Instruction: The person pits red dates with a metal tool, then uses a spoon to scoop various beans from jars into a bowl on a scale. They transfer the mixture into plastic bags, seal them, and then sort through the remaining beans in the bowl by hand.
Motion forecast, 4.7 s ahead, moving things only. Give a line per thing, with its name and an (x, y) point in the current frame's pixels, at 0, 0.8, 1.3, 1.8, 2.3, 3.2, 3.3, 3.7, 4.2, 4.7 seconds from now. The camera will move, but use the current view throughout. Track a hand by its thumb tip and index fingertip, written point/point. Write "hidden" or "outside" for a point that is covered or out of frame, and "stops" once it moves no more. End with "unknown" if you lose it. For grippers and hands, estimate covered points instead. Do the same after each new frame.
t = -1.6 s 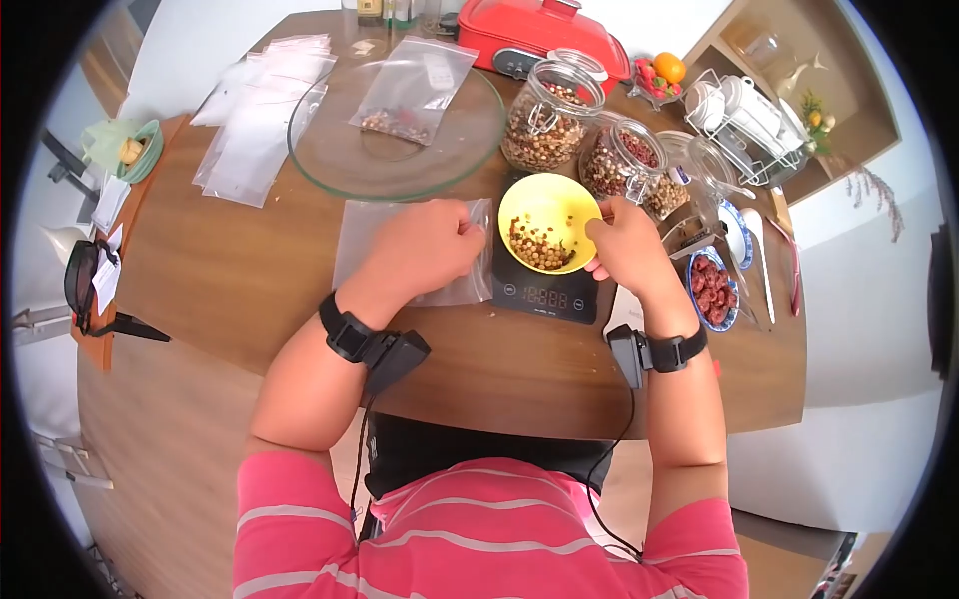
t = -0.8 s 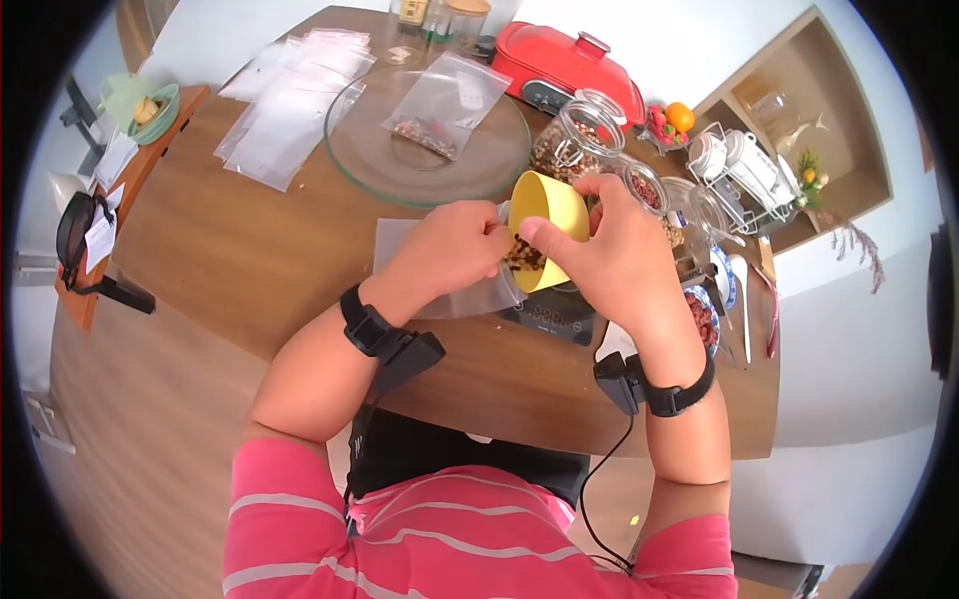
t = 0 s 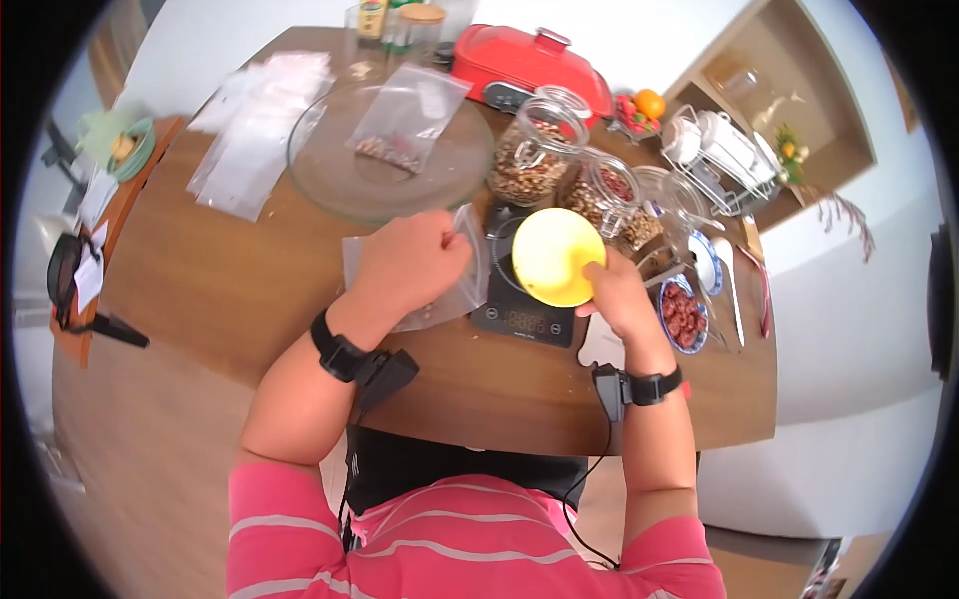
clear zip bag: (427, 277) (413, 255) stops
long white spoon: hidden hidden (701, 220) (727, 197) (672, 171) (658, 187) (658, 189) (660, 191) (665, 195) (702, 199)
left hand: (459, 241)/(441, 258) (529, 306)/(526, 288) (512, 319)/(500, 313) (515, 327)/(488, 330) (521, 329)/(495, 329) (519, 322)/(493, 322) (518, 322)/(492, 322) (519, 322)/(493, 319) stops
right hand: (587, 263)/(578, 259) (741, 223)/(743, 225) (717, 218)/(720, 227) (775, 196)/(771, 190) (727, 165)/(720, 166) (701, 175)/(696, 180) (701, 178)/(694, 180) (711, 188)/(704, 189) (718, 206)/(710, 203) (755, 235)/(744, 228)

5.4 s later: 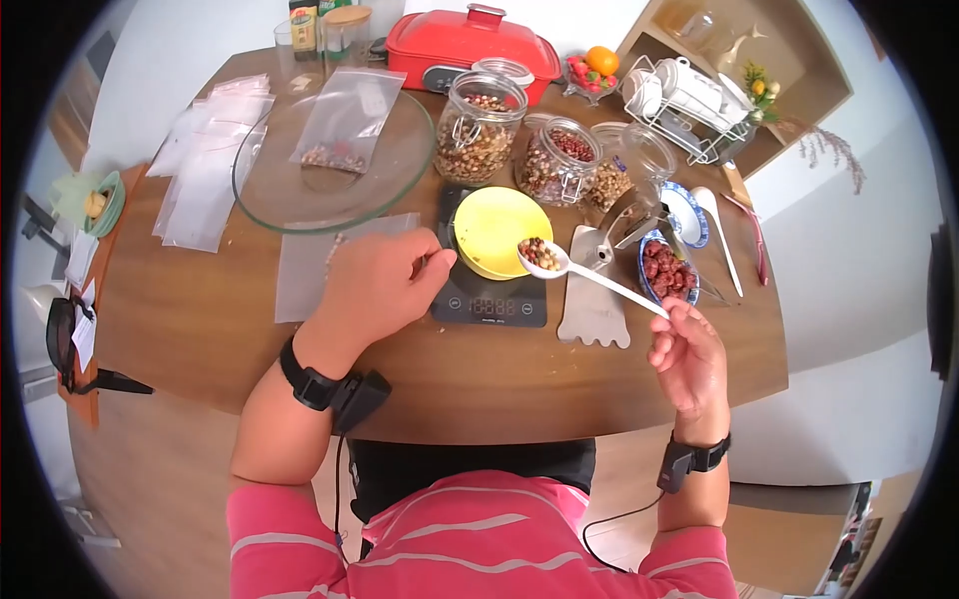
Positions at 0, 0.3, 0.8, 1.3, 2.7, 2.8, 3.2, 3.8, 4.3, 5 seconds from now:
yellow bowl: (501, 232) (501, 232) (501, 232) (501, 232) (501, 232) (501, 232) (501, 232) (504, 238) (488, 241) (424, 224)
clear zip bag: (321, 264) (321, 264) (321, 264) (321, 264) (321, 264) (321, 264) (321, 264) (359, 275) (353, 292) (316, 312)
long white spoon: (590, 276) (562, 264) (542, 270) (692, 171) (640, 167) stops
left hand: (446, 262)/(428, 269) (445, 257)/(427, 265) (444, 256)/(427, 262) (368, 204)/(372, 212) (374, 219)/(375, 229) (398, 220)/(397, 228) (435, 258)/(412, 244) (405, 244)/(395, 262) (419, 255)/(414, 277) (417, 241)/(411, 265)
right hand: (683, 308)/(666, 301) (629, 292)/(617, 282) (598, 332)/(594, 315) (753, 198)/(736, 197) (531, 335)/(537, 310) (531, 332)/(537, 309) (555, 257)/(560, 255) (542, 242)/(539, 253) (537, 217)/(528, 225) (403, 244)/(454, 172)

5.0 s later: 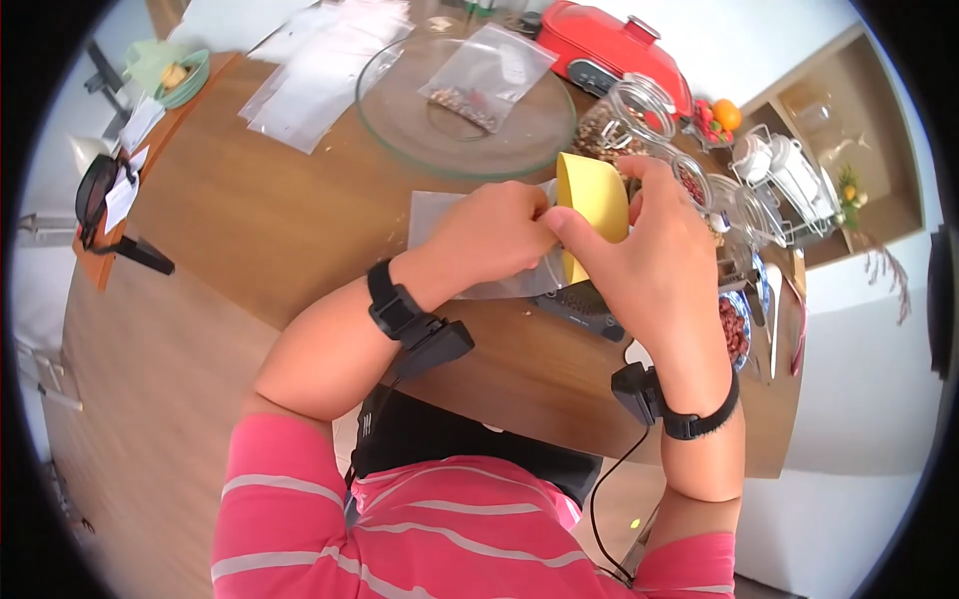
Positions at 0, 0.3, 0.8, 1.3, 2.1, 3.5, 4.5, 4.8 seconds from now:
yellow bowl: (592, 210) (610, 214) (606, 245) stops
clear zip bag: (482, 255) (485, 250) (520, 219) (537, 329) (591, 366) (570, 353) (560, 344) (558, 336)
left hand: (553, 220)/(533, 240) (541, 206)/(522, 227) (529, 182)/(507, 210) (573, 303)/(537, 319) (617, 387)/(635, 375) (587, 350)/(601, 339) (561, 337)/(568, 325) (549, 309)/(539, 298)
right hand: (567, 220)/(628, 173) (651, 215)/(656, 208) (647, 255)/(644, 251) (590, 313)/(623, 247) (607, 372)/(628, 361) (634, 347)/(646, 338) (642, 347)/(654, 341) (647, 349)/(658, 344)

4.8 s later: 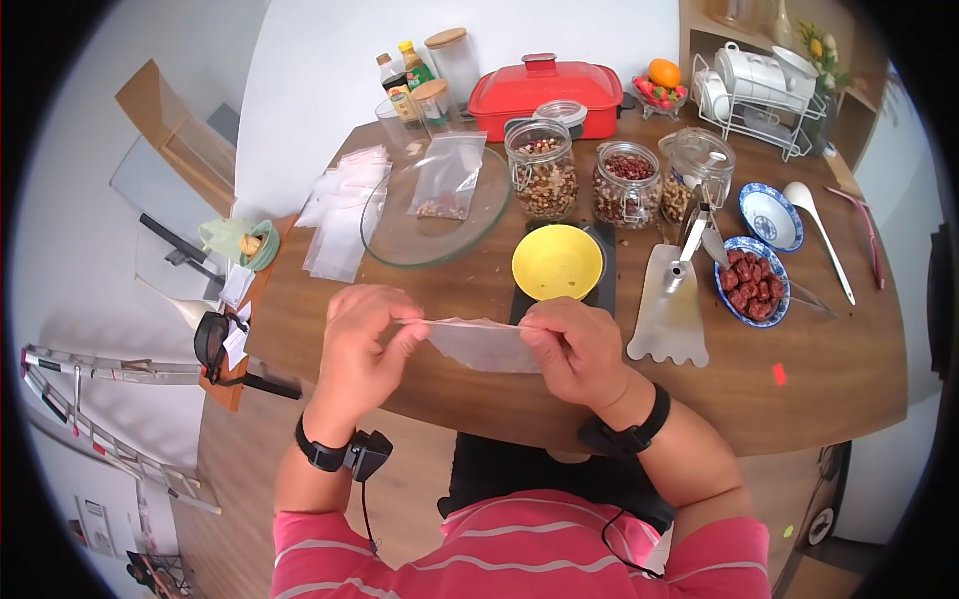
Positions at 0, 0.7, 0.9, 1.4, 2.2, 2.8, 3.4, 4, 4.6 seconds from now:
clear zip bag: (479, 346) (399, 239) (401, 158) (443, 176) stops
red date: hidden hidden hidden hidden hidden (732, 275) (712, 299) (684, 300) (686, 266)
metal date pitter: (676, 273) (676, 273) (676, 273) (676, 273) (676, 273) (676, 273) (676, 273) (676, 273) (691, 287)
left hand: (428, 325)/(414, 320) (375, 253)/(379, 259) (371, 161)/(379, 165) (415, 151)/(404, 137) (407, 254)/(408, 247) (670, 375)/(676, 367) (681, 326)/(683, 297) (677, 319)/(676, 295) (676, 275)/(671, 263)
right hand: (526, 331)/(528, 323) (533, 318)/(545, 289) (513, 341)/(515, 315) (511, 344)/(508, 320) (503, 347)/(500, 334) (738, 278)/(740, 271) (715, 321)/(718, 299) (699, 313)/(696, 294) (732, 229)/(724, 224)

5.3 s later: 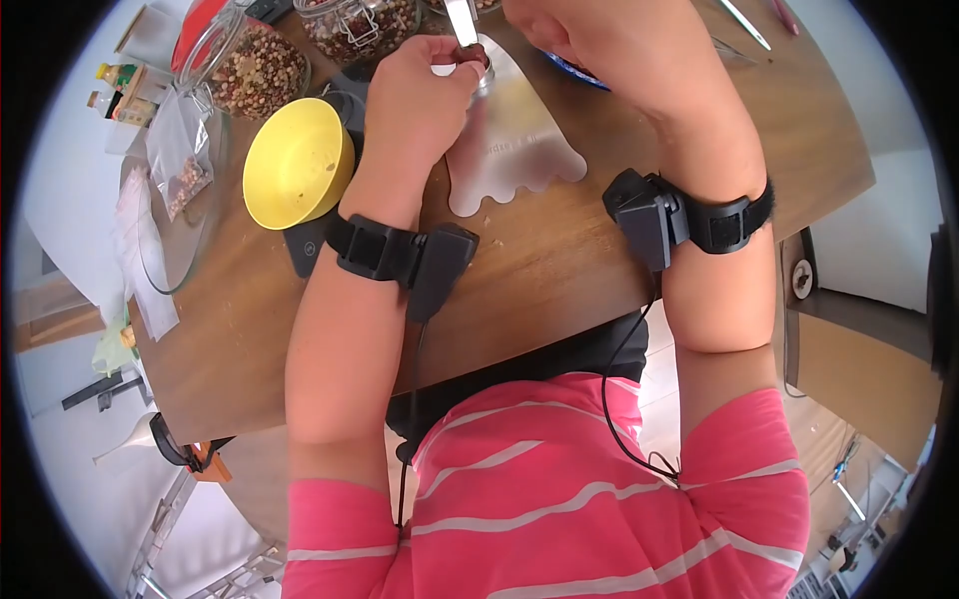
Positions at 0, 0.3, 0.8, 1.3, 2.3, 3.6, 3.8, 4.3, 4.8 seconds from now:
clear zip bag: hidden hidden hidden hidden (139, 291) (181, 341) (203, 356) (232, 331) (265, 298)
red date: (470, 55) (472, 56) (442, 77) (394, 116) (297, 152) (297, 152) (297, 152) (297, 152) (289, 153)
metal date pitter: (487, 84) (489, 85) (489, 84) (456, 66) stops
left hand: (476, 65)/(458, 57) (478, 68)/(462, 62) (472, 70)/(455, 63) (388, 133)/(374, 113) (131, 285)/(123, 279) (200, 381)/(196, 377) (208, 390)/(213, 400) (221, 310)/(226, 319) (267, 261)/(274, 279)
right hand: outside outside (477, 15)/(447, 23) outside (354, 319)/(362, 312) (368, 157)/(392, 168) (365, 172)/(391, 179) (325, 155)/(325, 144) (289, 157)/(297, 153)

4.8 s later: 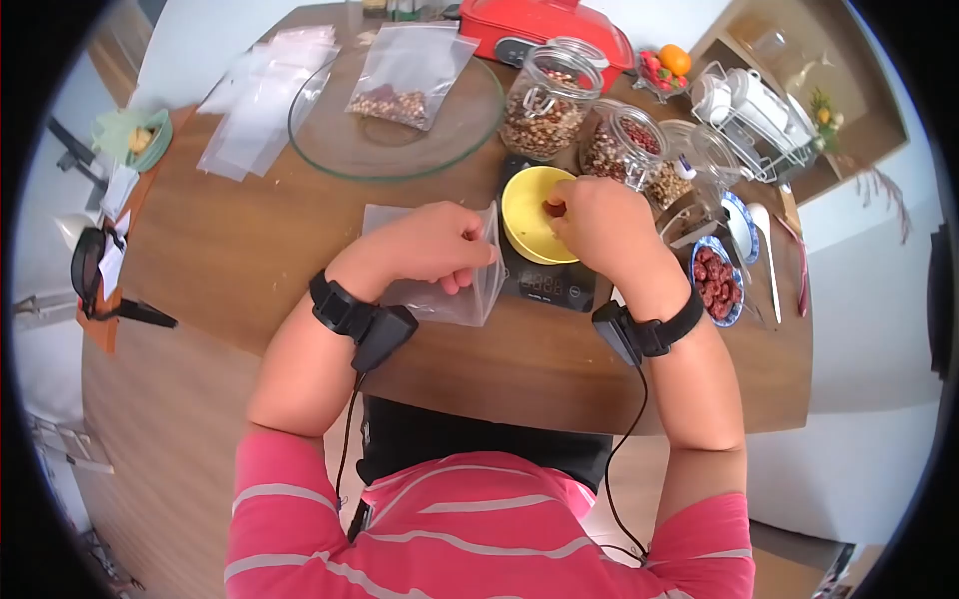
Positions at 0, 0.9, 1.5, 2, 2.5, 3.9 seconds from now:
clear zip bag: (432, 270) (418, 269) (416, 273) (387, 236) stops
long white spoon: hidden hidden hidden (692, 161) (731, 167) (725, 173)
red date: (554, 207) (486, 254) hidden hidden hidden hidden
left hand: (489, 256)/(471, 269) (487, 228)/(463, 260) (476, 229)/(449, 267) (462, 217)/(427, 229) (510, 206)/(474, 227) unknown
right hand: (565, 214)/(561, 213) (492, 273)/(506, 253) (486, 270)/(506, 225) (747, 168)/(758, 157) (744, 163)/(747, 165) (769, 182)/(758, 175)

